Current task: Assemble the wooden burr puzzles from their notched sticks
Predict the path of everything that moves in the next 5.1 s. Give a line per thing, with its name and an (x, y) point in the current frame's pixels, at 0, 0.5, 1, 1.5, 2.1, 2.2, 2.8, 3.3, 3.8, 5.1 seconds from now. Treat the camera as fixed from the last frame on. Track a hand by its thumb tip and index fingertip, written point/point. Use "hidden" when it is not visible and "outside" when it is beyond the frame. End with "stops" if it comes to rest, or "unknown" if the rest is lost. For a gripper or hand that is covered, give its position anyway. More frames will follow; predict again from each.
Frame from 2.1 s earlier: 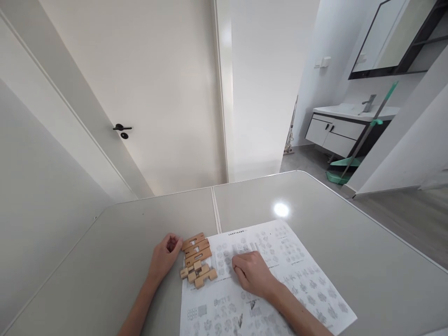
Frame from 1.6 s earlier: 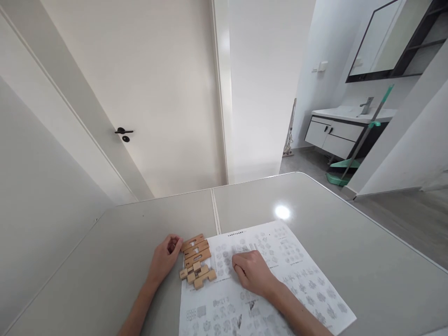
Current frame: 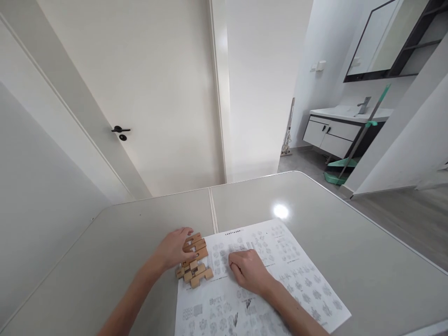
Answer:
flat brown slotted wooden piece: (194, 239) (196, 237) (211, 233) (241, 251) (244, 261) (245, 261) (247, 256) (244, 260) (242, 261) (243, 263)
flat brown notched wooden piece: (199, 245) (200, 243) (215, 240) (240, 266) (251, 270) stops
flat brown slotted wooden piece: (199, 255) (199, 253) (212, 251) (241, 285) (260, 298) (262, 298) (281, 288) (285, 266) (258, 262) (238, 265)
left hand: (196, 253)/(196, 236) (193, 253)/(198, 239) (210, 251)/(214, 232) (248, 275)/(246, 260) (242, 268)/(239, 275) (242, 268)/(240, 273) (258, 279)/(251, 282) (246, 270)/(248, 291) (237, 274)/(244, 291) (238, 273)/(238, 289)
right hand: (237, 264)/(236, 273) (237, 264)/(237, 272) (237, 258)/(235, 267) (252, 282)/(245, 272) (267, 303)/(269, 307) (268, 302)/(271, 307) (282, 292)/(292, 308) (286, 273)/(278, 270) (258, 276)/(254, 251) (252, 290)/(237, 258)

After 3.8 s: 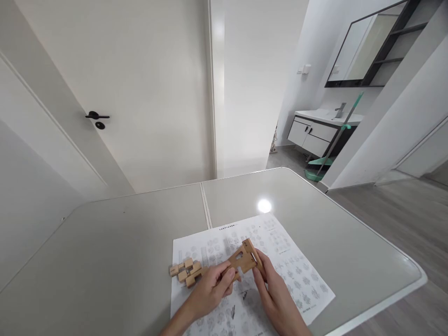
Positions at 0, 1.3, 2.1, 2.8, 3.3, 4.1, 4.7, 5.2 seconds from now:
flat brown slotted wooden piece: (238, 256) (239, 258) (239, 258) (239, 260) (239, 260) (239, 260) (239, 260) (225, 255)
flat brown slotted wooden piece: (254, 255) (234, 260) (238, 259) (234, 263) (233, 267) (233, 267) (233, 268) (226, 251)
left hand: (236, 268)/(241, 284) (236, 267)/(236, 283) (240, 275)/(231, 291) (237, 273)/(232, 290) (237, 273)/(232, 292) (237, 273)/(234, 293) (238, 272)/(235, 293) (226, 260)/(228, 273)
right hand: (256, 269)/(250, 245) (249, 283)/(234, 253) (246, 275)/(236, 251) (245, 278)/(233, 253) (245, 283)/(230, 260) (245, 281)/(230, 263) (244, 279)/(230, 261) (248, 261)/(237, 252)

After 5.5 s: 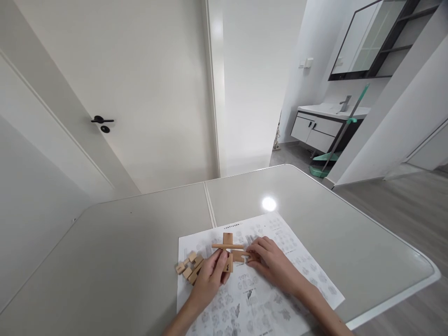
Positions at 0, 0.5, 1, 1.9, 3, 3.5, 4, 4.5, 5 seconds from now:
flat brown slotted wooden piece: (228, 250) (224, 247) (227, 250) (230, 252) (229, 256) (236, 255) (240, 261) (256, 230) (274, 216)
flat brown notched wooden piece: (239, 256) (252, 249) (274, 245) (259, 242) (236, 248) (233, 249) (235, 255) (257, 229) (274, 217)
flat brown slotted wooden piece: (228, 246) (223, 243) (228, 244) (231, 247) hidden hidden (243, 259) (256, 229) (275, 218)
left hand: (228, 253)/(230, 266) (224, 249)/(229, 263) (223, 250)/(232, 261) (226, 251)/(236, 264) (225, 252)/(233, 267) (233, 262)/(240, 272) (232, 268)/(234, 282) (230, 254)/(227, 285) (235, 260)/(225, 285)
right hand: (252, 260)/(248, 257) (256, 253)/(258, 253) (273, 241)/(272, 243) (263, 245)/(252, 240) (250, 244)/(237, 243) (248, 250)/(242, 255) (250, 260)/(248, 267) (261, 233)/(261, 246) (276, 219)/(279, 219)

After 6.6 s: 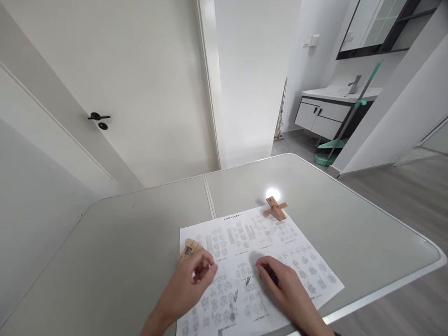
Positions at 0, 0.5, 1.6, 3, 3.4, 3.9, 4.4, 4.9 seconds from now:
pale notched wooden stick: (185, 250) (185, 252) (239, 260) (245, 256) (238, 254) (241, 259) (239, 251) (241, 249)
pale notched wooden stick: (191, 249) (191, 255) (246, 262) (259, 261) (247, 272) (250, 253) (263, 233) (252, 256)
pale notched wooden stick: (195, 258) (197, 258) (254, 265) (251, 262) stops
left hand: (216, 263)/(212, 273) (192, 268)/(177, 249) (250, 290)/(239, 258) (255, 277)/(250, 238) (241, 257)/(247, 237) (243, 251)/(253, 249) (247, 257)/(253, 254) (245, 256)/(239, 236)
right hand: (260, 268)/(258, 273) (259, 271)/(257, 274) (267, 266)/(262, 264) (255, 277)/(257, 244) (248, 321)/(240, 269) (245, 290)/(242, 251) (265, 256)/(255, 248) (258, 266)/(248, 256)

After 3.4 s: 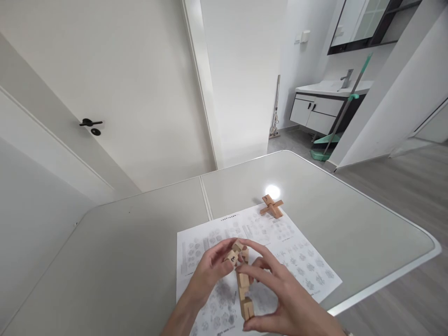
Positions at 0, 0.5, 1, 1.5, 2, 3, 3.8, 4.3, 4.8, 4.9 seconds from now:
pale notched wooden stick: (233, 257) (236, 261) (234, 253) (236, 251) (242, 258) (241, 263) (240, 267) (238, 265) (221, 256) (221, 256)
pale notched wooden stick: (242, 274) (245, 255) (256, 234) (246, 258) (242, 256) (245, 263) (245, 267) (240, 268) (218, 250) (219, 250)
left hand: (236, 260)/(242, 239) (238, 253)/(249, 250) (241, 259)/(249, 256) (240, 259)/(235, 238) (246, 268)/(241, 241) (239, 258)/(244, 261) (240, 261)/(240, 272) (244, 273)/(244, 262) (231, 267)/(222, 241) (231, 268)/(222, 241)
right hand: (245, 325)/(235, 272) (241, 293)/(237, 253) (260, 257)/(250, 249) (253, 268)/(242, 258) (254, 260)/(249, 255) (254, 264)/(250, 266) (256, 270)/(249, 270) (252, 267)/(245, 265) (251, 275)/(244, 258) (250, 277)/(243, 252)

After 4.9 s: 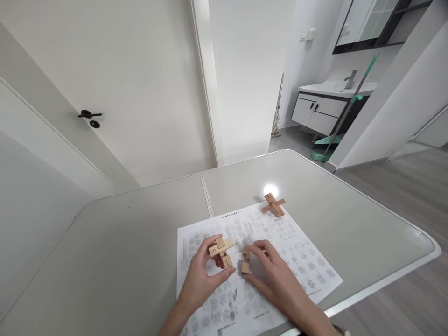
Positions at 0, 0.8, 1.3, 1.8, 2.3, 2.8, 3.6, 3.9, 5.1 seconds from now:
pale notched wooden stick: (223, 253) (228, 256) (239, 262) (242, 268) (244, 268) (244, 277) (244, 261) (257, 242) (272, 219)
pale notched wooden stick: (221, 246) (225, 249) (234, 256) (236, 260) (237, 261) (244, 274) (244, 259) (257, 239) (272, 218)
pale notched wooden stick: (246, 261) (244, 257) (246, 259) (248, 264) (246, 270) (239, 272) (240, 260) (254, 242) (271, 221)
left hand: (233, 265)/(224, 237) (237, 268)/(228, 240) (242, 278)/(239, 245) (243, 282)/(246, 249) (245, 283)/(250, 251) (252, 301)/(249, 255) (252, 285)/(248, 244) (230, 256)/(229, 232) (190, 226)/(192, 228)
right hand: (251, 274)/(244, 249) (251, 260)/(238, 253) (253, 266)/(240, 254) (255, 272)/(242, 266) (255, 274)/(243, 269) (253, 268)/(257, 282) (252, 254)/(257, 273) (265, 239)/(270, 260) (267, 263)/(277, 282)

